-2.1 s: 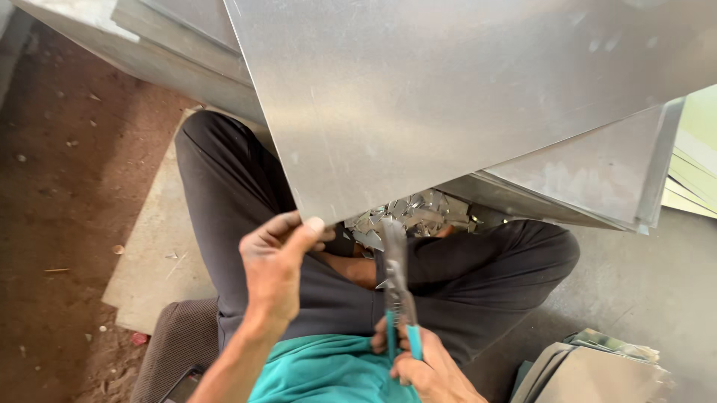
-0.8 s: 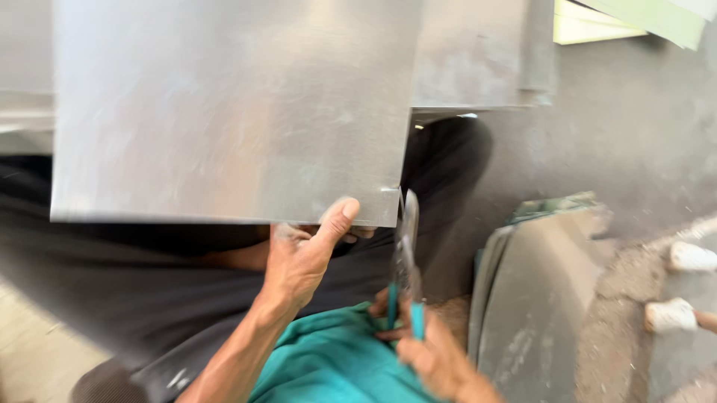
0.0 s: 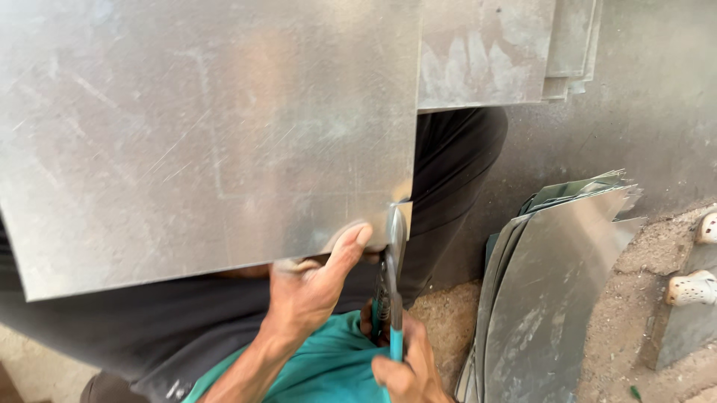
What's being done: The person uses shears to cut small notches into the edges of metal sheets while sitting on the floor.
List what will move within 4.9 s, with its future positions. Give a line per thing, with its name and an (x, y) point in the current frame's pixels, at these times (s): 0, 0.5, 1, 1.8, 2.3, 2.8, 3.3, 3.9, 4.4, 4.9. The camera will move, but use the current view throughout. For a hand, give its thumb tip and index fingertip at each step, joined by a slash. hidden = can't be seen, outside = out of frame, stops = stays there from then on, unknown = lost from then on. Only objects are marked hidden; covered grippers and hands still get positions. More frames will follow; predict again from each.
teal-handled metal shears: (391, 285) (383, 291) (397, 280) (398, 279) (397, 282) (400, 276) (401, 280) (501, 287) (426, 298) (433, 299)
curved metal sheet: (218, 101) (115, 70) (94, 32) (113, 22) (116, 25) (133, 22) (157, 33) (170, 35) (268, 27) (267, 46)
left hand: (363, 235)/(364, 226) (322, 305)/(311, 278) (348, 265)/(316, 262) (309, 266)/(298, 280) (305, 280)/(292, 286) (300, 294)/(276, 283) (252, 249)/(238, 225) (220, 271)/(237, 250) (427, 245)/(423, 228) (436, 247)/(435, 233)
right hand: (381, 361)/(377, 336) (400, 345)/(404, 325) (400, 341)/(392, 333) (405, 337)/(390, 331) (401, 339)/(387, 332) (403, 337)/(386, 329) (402, 335)/(386, 327) (450, 331)/(443, 309) (408, 384)/(388, 333) (412, 368)/(398, 341)

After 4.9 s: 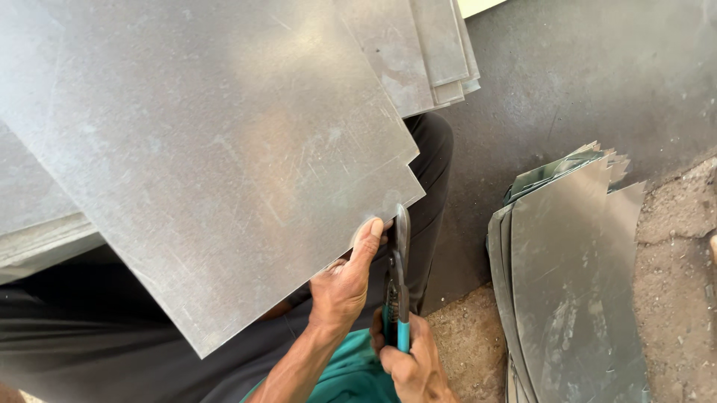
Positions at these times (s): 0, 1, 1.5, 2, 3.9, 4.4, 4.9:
teal-handled metal shears: (398, 282) (297, 337) (257, 347) (326, 316) (354, 281) hidden hidden
curved metal sheet: (190, 112) outside outside outside (72, 70) (230, 73) (486, 76)
left hand: (375, 232)/(376, 222) outside/(60, 363) outside/(83, 362) (163, 388)/(174, 353) (37, 352)/(62, 325) unknown
right hand: (389, 347)/(378, 329) (325, 395)/(299, 360) outside/(268, 361) (350, 363)/(358, 352) (397, 312)/(394, 296) unknown

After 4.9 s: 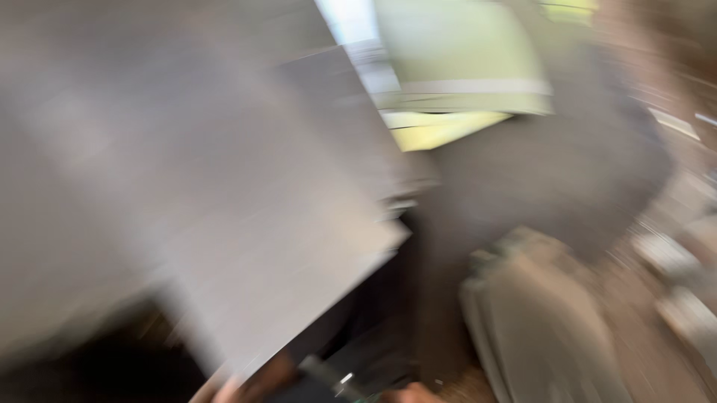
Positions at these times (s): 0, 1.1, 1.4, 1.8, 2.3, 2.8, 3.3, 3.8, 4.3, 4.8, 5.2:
curved metal sheet: (207, 179) (72, 258) (84, 264) (135, 282) (402, 292) (477, 296) stops
curved metal sheet: (336, 118) (336, 118) (336, 118) (336, 118) (336, 118) (336, 118) (336, 118) (336, 118) (336, 118) (3, 275) (71, 232)
pile of metal offcuts: (178, 391) (178, 391) (178, 391) (178, 391) (178, 391) (178, 391) (178, 391) (180, 371) outside stops
left hand: (291, 334)/(296, 316) outside outside (89, 402)/(115, 384) (393, 372)/(399, 380) outside/(406, 400) (217, 402)/(211, 385) outside/(179, 382) outside outside outside

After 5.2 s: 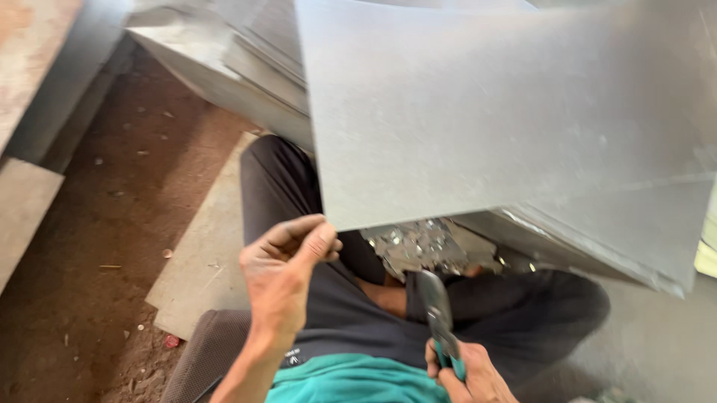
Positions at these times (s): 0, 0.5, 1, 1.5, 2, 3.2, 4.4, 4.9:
teal-handled metal shears: (441, 330) (387, 277) (428, 286) (442, 378) (466, 396) (509, 356) (544, 378) (540, 373)
curved metal sheet: (504, 106) (467, 114) (494, 112) (511, 126) (561, 163) (547, 180) (488, 179) (473, 182)
left hand: (322, 230)/(322, 219) (315, 240)/(279, 241) (343, 240)/(327, 240) (335, 111)/(337, 129) (494, 265)/(496, 271) (451, 269)/(455, 262) (578, 307)/(574, 304) (570, 298)/(568, 298)
right hand: (448, 378)/(437, 361) (428, 319)/(391, 287) (470, 315)/(456, 301) outside outside outside outside/(511, 400) outside

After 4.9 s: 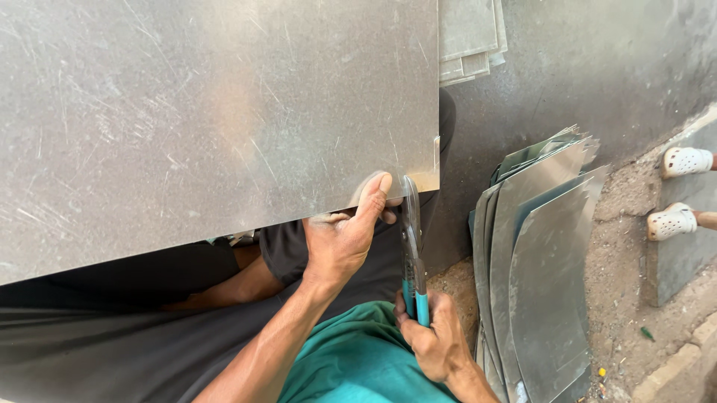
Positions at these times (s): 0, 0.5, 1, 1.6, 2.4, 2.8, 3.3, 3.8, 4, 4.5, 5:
teal-handled metal shears: (413, 255) (401, 315) (322, 326) (343, 324) (379, 324) (411, 279) (419, 276) (428, 263) (411, 265) (380, 275) (375, 257)
curved metal sheet: (207, 106) (86, 135) (56, 166) (97, 160) (72, 149) (146, 95) (211, 89) (177, 79) (100, 91) (35, 127) outside
left hand: (384, 186)/(387, 179) (214, 281)/(219, 270) (170, 351)/(153, 293) (189, 352)/(182, 301) (202, 364)/(214, 325) (334, 242)/(335, 234) (408, 222)/(404, 211) (386, 226)/(384, 218) (348, 246)/(337, 235) (333, 282)/(308, 242) (239, 296)/(253, 249)
right hand: (407, 322)/(403, 321) (414, 358)/(398, 337) (371, 398)/(328, 329) (388, 395)/(354, 347) (396, 367)/(384, 352) (409, 350)/(394, 320) (409, 352)/(394, 285) (438, 311)/(452, 286) (442, 306)/(442, 288) (397, 329)/(394, 320) (392, 297)/(385, 288)

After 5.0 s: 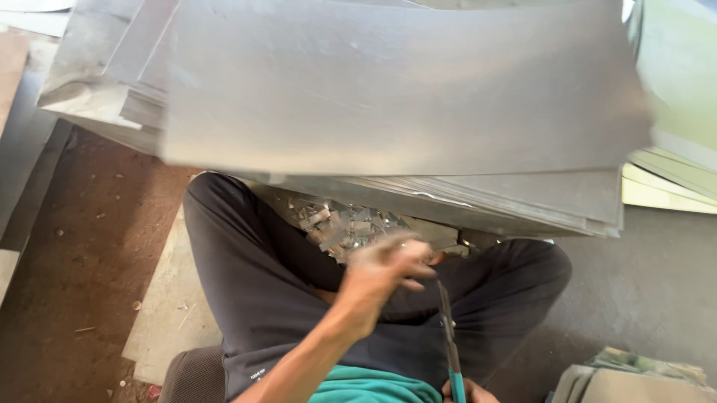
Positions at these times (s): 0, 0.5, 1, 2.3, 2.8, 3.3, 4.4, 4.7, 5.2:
teal-handled metal shears: (450, 345) (363, 287) (337, 268) (435, 334) (423, 336) (421, 347) (428, 301) (432, 343) (428, 318)
curved metal sheet: (403, 90) (373, 92) (333, 108) (346, 158) (335, 162) (334, 166) (337, 135) (348, 106) (339, 104)
left hand: (412, 248)/(414, 242) (282, 218)/(286, 213) (280, 215)/(286, 213) (415, 251)/(411, 245) (411, 253)/(412, 251) (409, 260)/(411, 256) (360, 255)/(355, 256) (355, 246)/(344, 233) (337, 251)/(323, 231)
right hand: (450, 392)/(447, 379) (375, 348)/(354, 326) (342, 316)/(337, 302) (429, 395)/(415, 350) (409, 390)/(405, 340) (400, 391)/(399, 367) (448, 352)/(453, 336) (436, 390)/(433, 383) (427, 368)/(418, 356)

